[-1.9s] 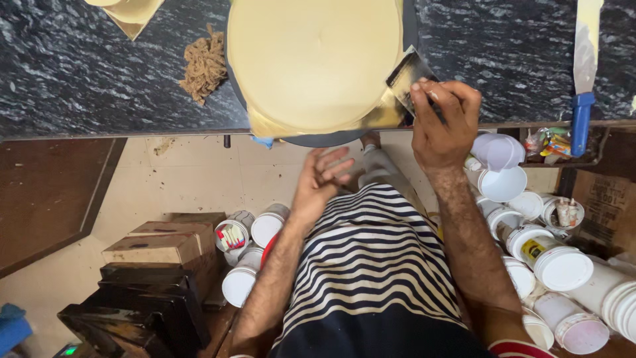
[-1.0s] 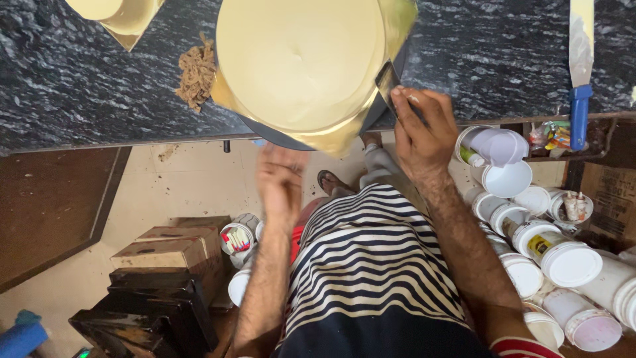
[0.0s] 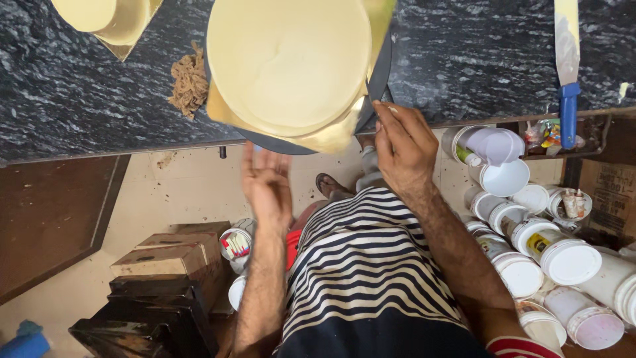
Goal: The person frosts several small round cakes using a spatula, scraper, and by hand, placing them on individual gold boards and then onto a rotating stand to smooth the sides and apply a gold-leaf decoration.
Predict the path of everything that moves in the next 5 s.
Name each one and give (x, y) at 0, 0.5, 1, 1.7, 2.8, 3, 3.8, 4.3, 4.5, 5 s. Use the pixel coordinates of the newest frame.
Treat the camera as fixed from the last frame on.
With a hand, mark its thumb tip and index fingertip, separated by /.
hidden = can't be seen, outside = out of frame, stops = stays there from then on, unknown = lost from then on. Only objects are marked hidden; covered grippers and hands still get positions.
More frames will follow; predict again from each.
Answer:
large frosted cake on gold board: (290, 60) (290, 57) (299, 53) (291, 75) (275, 48) (279, 42) (258, 65) (243, 69) (245, 72) (234, 70)
dark round cake turntable: (298, 72) (300, 65) (303, 63) (294, 71) (282, 44) (288, 45) (268, 76) (266, 80) (268, 83) (260, 82)
clear rectangular scraper: (370, 97) (369, 99) (535, 51) (466, 16) outside stops
white triangular icing comb: hidden hidden hidden hidden outside outside (359, 48) (327, 84) (329, 85) (321, 84)
left hand: (280, 175)/(249, 140) (283, 175)/(255, 142) (259, 169)/(255, 137) (261, 151)/(273, 135) (250, 130)/(262, 115) (266, 135)/(274, 120) (231, 169)/(214, 131) (288, 190)/(269, 146) (276, 190)/(268, 145) (293, 198)/(289, 151)
right hand: (384, 124)/(379, 102) (381, 126)/(380, 106) (515, 88)/(525, 60) (493, 1)/outside outside outside (380, 76)/(383, 61) (342, 119)/(346, 97) (343, 119)/(348, 99) (336, 120)/(340, 98)

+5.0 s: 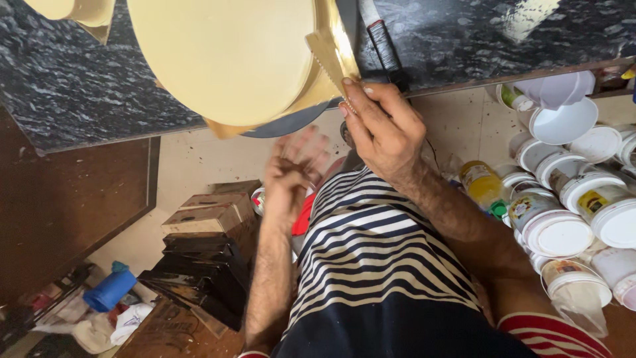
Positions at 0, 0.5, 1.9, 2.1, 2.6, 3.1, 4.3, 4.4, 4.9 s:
large frosted cake on gold board: (229, 50) (232, 49) (255, 4) (251, 10) (251, 28) (247, 21) (263, 43) stops
dark round cake turntable: (260, 60) (262, 57) (264, 9) (255, 6) (249, 11) (254, 32) (268, 54) (271, 53) (272, 47)
clear rectangular scraper: outside outside outside outside outside outside (382, 35) (383, 34) (379, 52)
white triangular icing comb: (327, 60) (326, 61) (468, 53) (494, 4) outside stops
left hand: (309, 187)/(302, 135) (311, 181)/(301, 127) (239, 118)/(246, 101) (232, 117)/(238, 100) (232, 126)/(241, 110) (151, 74)/(180, 74) (297, 176)/(279, 131) (320, 189)/(321, 145) (325, 186)/(322, 139)
right hand: (346, 106)/(347, 81) (343, 108)/(346, 83) (481, 87)/(475, 68) (519, 36)/(514, 23) outside outside (381, 39)/(382, 26) (382, 41)/(383, 27) (384, 53)/(386, 43)

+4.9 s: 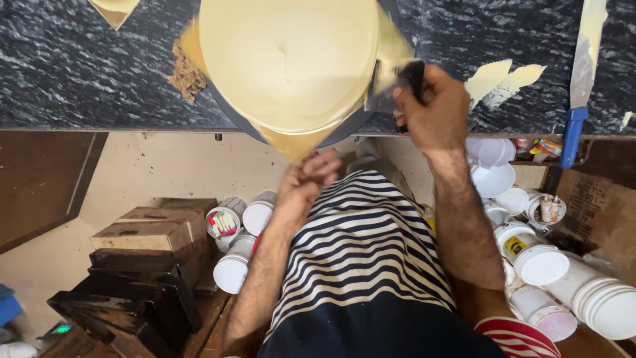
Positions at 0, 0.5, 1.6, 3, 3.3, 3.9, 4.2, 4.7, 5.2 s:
large frosted cake on gold board: (289, 58) (290, 54) (282, 65) (283, 43) (289, 44) (295, 46) (294, 44) (289, 61) (246, 90)
dark round cake turntable: (300, 66) (301, 62) (304, 74) (269, 57) stops
clear rectangular scraper: (394, 87) (508, 12) (383, 79) outside outside stops
left hand: (321, 195)/(324, 153) (252, 161)/(250, 125) (293, 180)/(275, 137) (225, 132)/(237, 127) (229, 136)/(241, 124) (233, 134)/(252, 128) (232, 138)/(239, 133) (231, 151)/(237, 132) (203, 183)/(204, 165)
right hand: (399, 88)/(401, 80) (517, 20)/(515, 22) (391, 99)/(397, 93) outside (397, 35)/(395, 18) (382, 110)/(376, 72) (377, 108)/(370, 78) (373, 108)/(363, 89) (358, 110)/(338, 103)

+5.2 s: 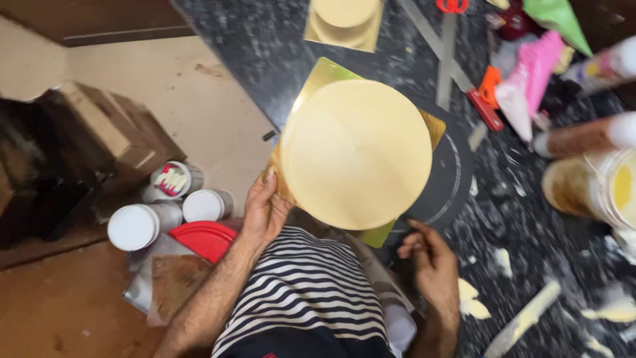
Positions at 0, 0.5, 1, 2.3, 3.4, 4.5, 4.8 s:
large frosted cake on gold board: (356, 154) outside outside outside stops
small frosted cake on gold board: (344, 16) (344, 16) (344, 16) (353, 5) (420, 148) stops
blue-handled icing spatula: (517, 328) (517, 328) (517, 328) (517, 328) (529, 330) (464, 311) (487, 323)
left hand: (270, 177)/(282, 166) (128, 56)/(142, 45) (165, 24)/(187, 32) (319, 39)/(316, 24) (378, 166)/(378, 154) outside (320, 335)/(347, 314)
right hand: (413, 242)/(405, 224) (378, 137)/(382, 124) (321, 83)/(326, 71) (363, 145)/(365, 128) (499, 355)/(517, 353) (434, 326)/(432, 324) (439, 323)/(433, 323)

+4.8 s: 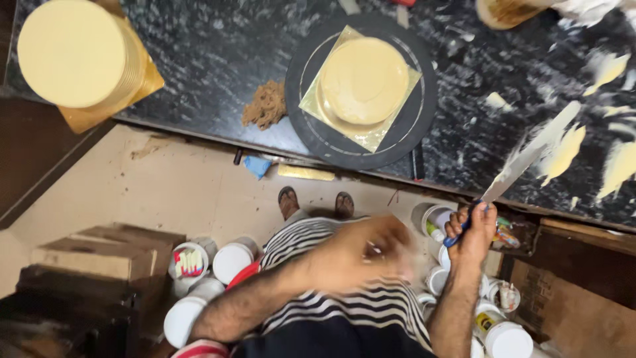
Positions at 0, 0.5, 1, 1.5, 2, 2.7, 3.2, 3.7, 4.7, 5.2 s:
small frosted cake on gold board: (363, 83) (363, 83) (363, 83) (363, 83) (375, 84) (377, 84) (375, 90) (381, 82) (383, 86) (377, 91)
blue-handled icing spatula: (515, 171) (493, 100) (461, 90) (474, 98) (469, 93) (398, 136) (413, 124) (404, 135) (390, 140) (493, 125)
left hand: (398, 275)/(405, 244) (326, 153)/(284, 131) (325, 151)/(319, 128) (322, 148)/(315, 123) (302, 115)/(300, 107) (314, 137)/(317, 133) (305, 122)/(303, 120) (367, 205)/(362, 182) (366, 221)/(373, 194) (328, 156)/(326, 155)
right hand: (482, 202)/(478, 205) (439, 153)/(452, 146) (421, 128)/(433, 124) (436, 135)/(445, 133) (464, 159)/(479, 122) (416, 179)/(417, 153) (426, 175)/(428, 152) (419, 187)/(419, 160) (400, 190)/(402, 163) (478, 168)/(489, 149)

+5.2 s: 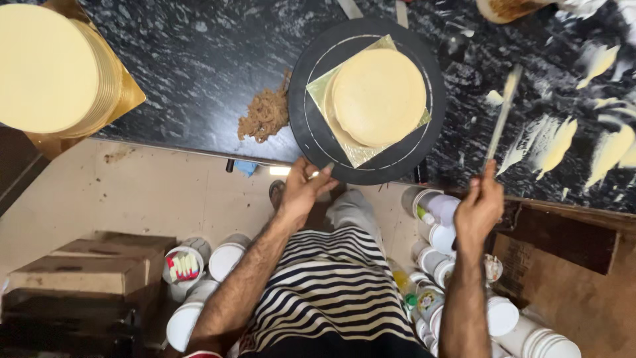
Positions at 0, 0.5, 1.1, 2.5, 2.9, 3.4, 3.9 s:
small frosted cake on gold board: (378, 99) (356, 115) (361, 102) stops
clear rectangular scraper: (456, 42) (456, 42) (466, 55) (429, 138) (429, 136) (433, 138) (436, 140)
left hand: (326, 169)/(323, 165) (317, 155)/(303, 143) (354, 189)/(347, 171) (311, 195)/(292, 158) (337, 207)/(329, 177) (343, 222)/(345, 191) (357, 234)/(361, 195)
right hand: (477, 181)/(490, 162) (456, 71)/(485, 71) (449, 71)/(478, 62) (431, 157)/(430, 146) (432, 156)/(430, 143) (433, 157)/(433, 144) (436, 157)/(436, 144)

